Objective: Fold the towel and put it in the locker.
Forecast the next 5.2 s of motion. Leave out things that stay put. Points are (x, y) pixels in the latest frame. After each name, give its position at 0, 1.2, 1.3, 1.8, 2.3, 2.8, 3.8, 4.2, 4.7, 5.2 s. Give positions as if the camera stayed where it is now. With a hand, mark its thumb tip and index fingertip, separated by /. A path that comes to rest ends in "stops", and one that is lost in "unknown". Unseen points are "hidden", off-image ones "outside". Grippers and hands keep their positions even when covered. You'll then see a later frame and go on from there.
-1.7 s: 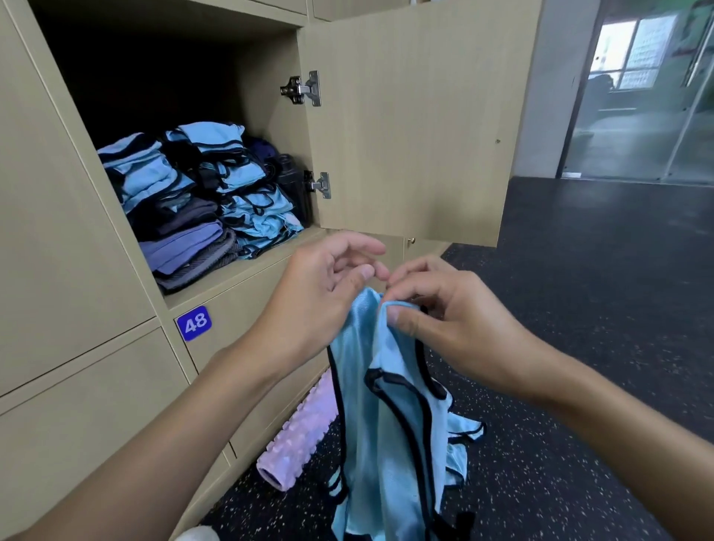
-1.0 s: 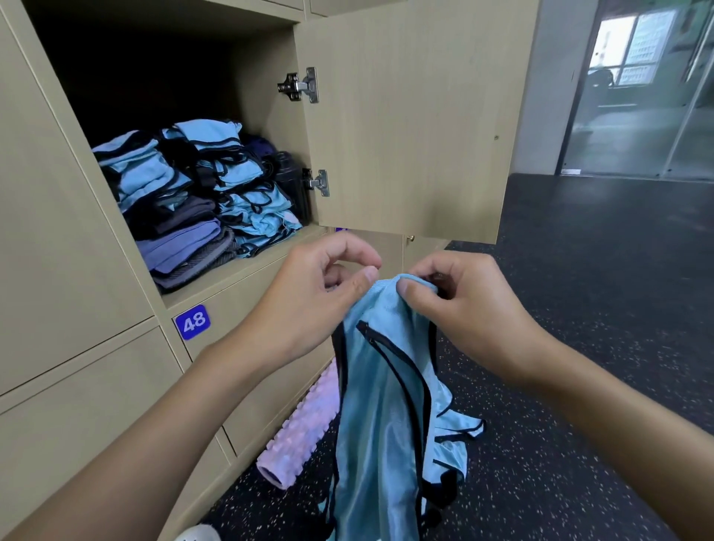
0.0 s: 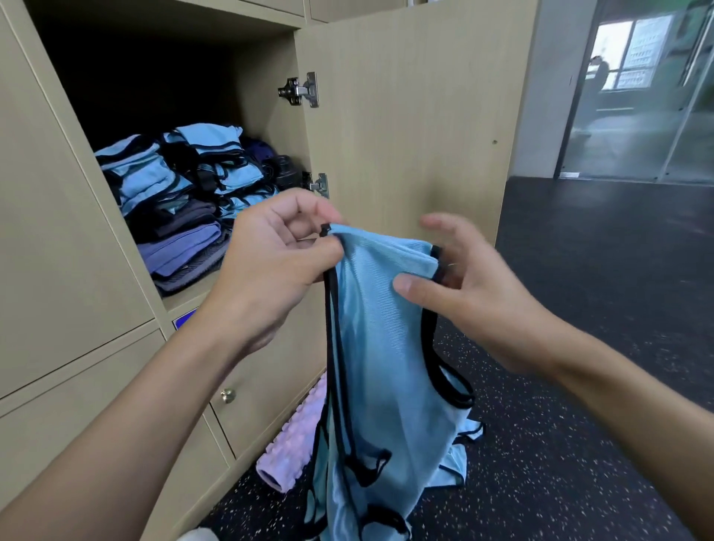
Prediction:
light blue vest with black trim: (385, 385) (425, 387) (418, 388) (413, 390) (434, 387) (413, 395) (408, 376) (395, 357) (425, 383) (412, 374)
left hand: (339, 248)/(343, 226) (349, 244)/(343, 244) (354, 239)/(348, 248) (387, 273)/(382, 254) (411, 306)/(417, 303) (428, 303)/(346, 216) (384, 272)/(347, 220) (356, 252)/(317, 222) (387, 292)/(326, 253) (368, 287)/(309, 239)
right hand: (395, 285)/(404, 239) (434, 263)/(429, 226) (428, 249)/(425, 245) (431, 240)/(431, 232) (433, 246)/(452, 201) (425, 264)/(446, 202) (398, 313)/(431, 219) (410, 279)/(457, 204) (418, 270)/(480, 195) (400, 295)/(448, 214)

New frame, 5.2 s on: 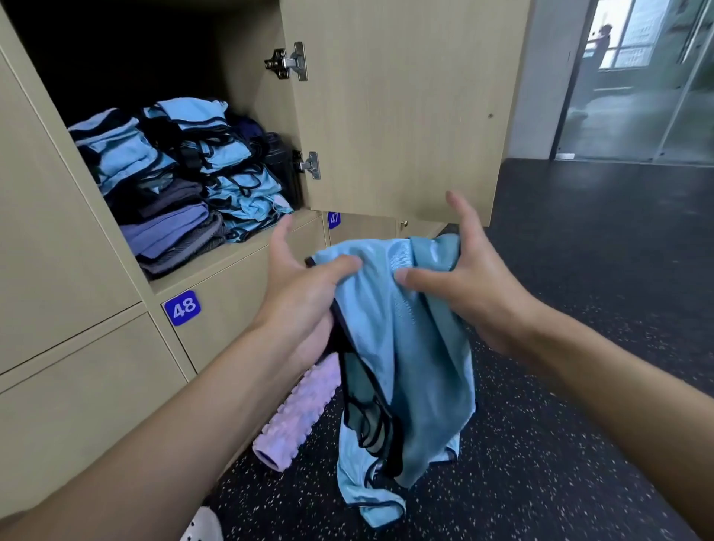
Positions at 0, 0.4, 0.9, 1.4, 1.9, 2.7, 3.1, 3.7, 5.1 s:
light blue vest with black trim: (404, 351) (388, 345) (389, 337) (409, 354) (394, 351) (379, 337) (376, 350) (374, 333) (402, 385)
left hand: (359, 264)/(297, 216) (355, 251)/(300, 201) (371, 275)/(323, 209) (373, 266)/(332, 209) (360, 262)/(339, 214) (328, 241)/(312, 226) (333, 281)/(328, 243) (331, 253)/(315, 272) (422, 313)/(405, 295)
right hand: (392, 271)/(441, 188) (399, 279)/(439, 194) (419, 242)/(465, 175) (420, 245)/(449, 192) (402, 279)/(437, 197) (451, 241)/(458, 227) (436, 267)/(439, 240) (458, 250)/(463, 262) (404, 293)/(404, 273)

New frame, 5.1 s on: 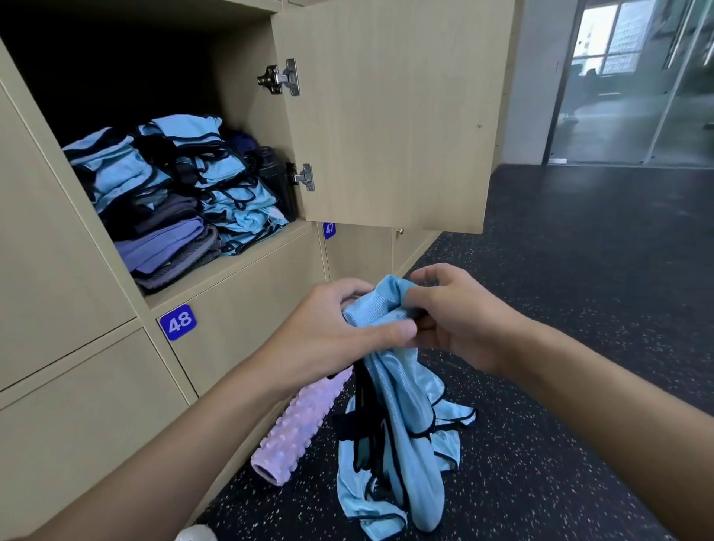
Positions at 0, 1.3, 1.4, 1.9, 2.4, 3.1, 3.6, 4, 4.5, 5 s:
light blue vest with black trim: (396, 396) (368, 351) (373, 351) (391, 354) (384, 316) (379, 296) (334, 263) (301, 222) (215, 121) (179, 108)
left hand: (413, 324)/(397, 306) (349, 269)/(303, 235) (362, 266)/(335, 246) (379, 318)/(364, 242) (359, 270)/(318, 229) (368, 322)/(358, 247) (337, 296)/(319, 218) (303, 236)/(274, 199) (222, 122)/(171, 84) (176, 113)/(148, 83)
right hand: (397, 304)/(397, 284) (372, 301)/(395, 227) (376, 293)/(395, 227) (393, 282)/(400, 220) (376, 297)/(395, 207) (381, 293)/(379, 228) (356, 264)/(357, 246) (319, 208)/(321, 189) (233, 128)/(244, 101) (176, 107)/(189, 82)

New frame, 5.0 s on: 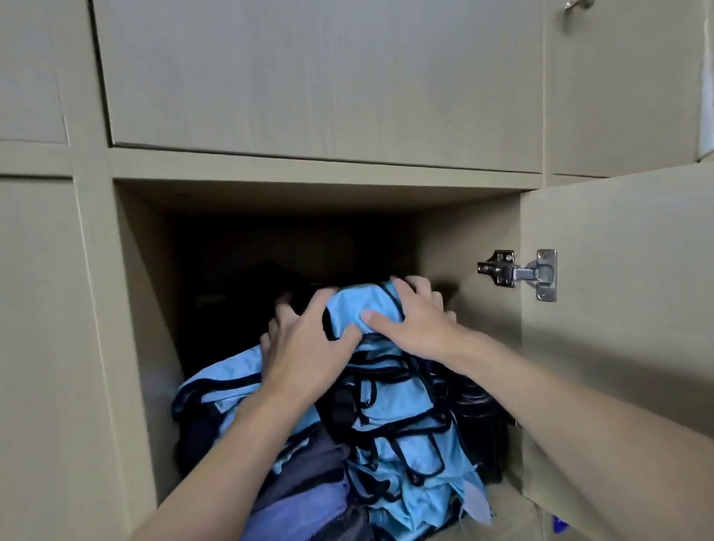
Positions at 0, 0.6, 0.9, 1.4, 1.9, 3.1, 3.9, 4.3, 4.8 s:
light blue vest with black trim: (364, 310) (349, 316) (326, 317) (312, 321) (318, 327) hidden hidden hidden outside
left hand: (357, 323)/(336, 283) (336, 328)/(318, 293) (324, 329)/(303, 303) (331, 335)/(304, 304) (333, 323)/(301, 287) unknown
right hand: (360, 310)/(387, 271) (346, 313)/(364, 278) (334, 304)/(354, 286) (328, 319)/(345, 284) (344, 323)/(360, 278) unknown

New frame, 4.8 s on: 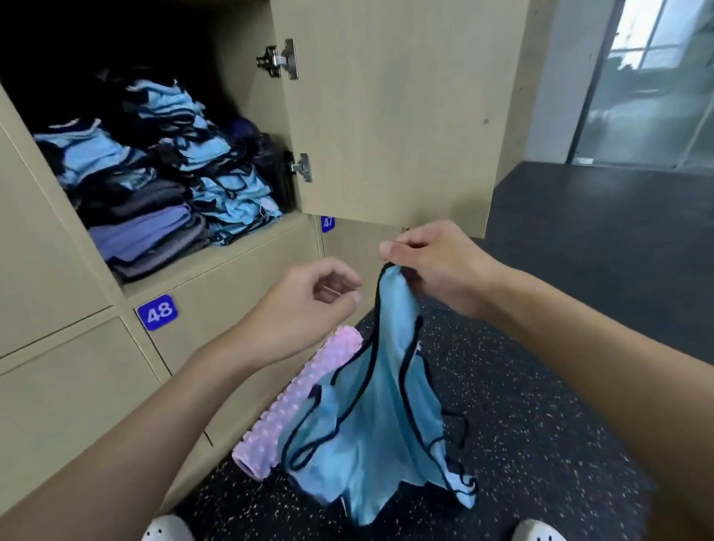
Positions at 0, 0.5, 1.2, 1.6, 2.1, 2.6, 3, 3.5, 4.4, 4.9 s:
light blue vest with black trim: (379, 418) (379, 404) (379, 417) (378, 420) (363, 403) (388, 391) (391, 386) (399, 376) (353, 397) (394, 375)
left hand: (354, 303)/(362, 292) (370, 297)/(360, 289) (376, 285)/(380, 274) (368, 286)/(379, 266) (337, 261)/(349, 250) (365, 248)/(362, 253) (375, 270)/(368, 280) (393, 317)/(380, 330) (339, 292)/(338, 283) (306, 303)/(316, 296)
right hand: (381, 250)/(387, 266) (375, 260)/(371, 253) (384, 277)/(373, 260) (378, 273)/(378, 245) (396, 255)/(386, 264) (398, 227)/(384, 228) (403, 221)/(395, 236) (412, 194)/(415, 222) (369, 274)/(364, 289) (390, 261)/(390, 281)

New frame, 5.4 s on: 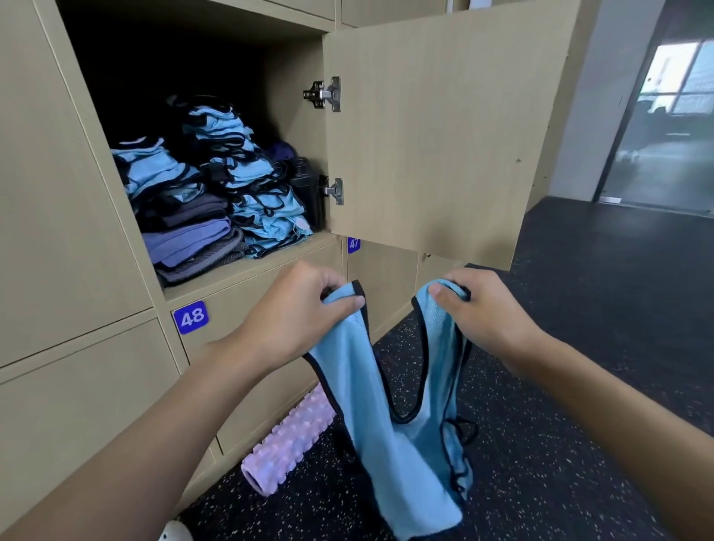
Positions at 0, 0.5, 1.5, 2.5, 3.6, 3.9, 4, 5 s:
light blue vest with black trim: (402, 424) (369, 405) (392, 402) (385, 395) (422, 379) (397, 367) (396, 374) (428, 397)
left hand: (362, 297)/(340, 317) (378, 281)/(352, 310) (383, 280)/(379, 268) (376, 277)/(383, 281) (393, 267)/(362, 212) (362, 229)/(327, 192) (372, 241)/(323, 215) (403, 317)/(369, 237)
right hand: (433, 285)/(460, 306) (410, 293)/(395, 298) (397, 284)/(407, 292) (408, 287)/(426, 300) (439, 228)/(473, 193) (409, 294)/(431, 217) (415, 280)/(436, 210) (431, 287)/(469, 209)

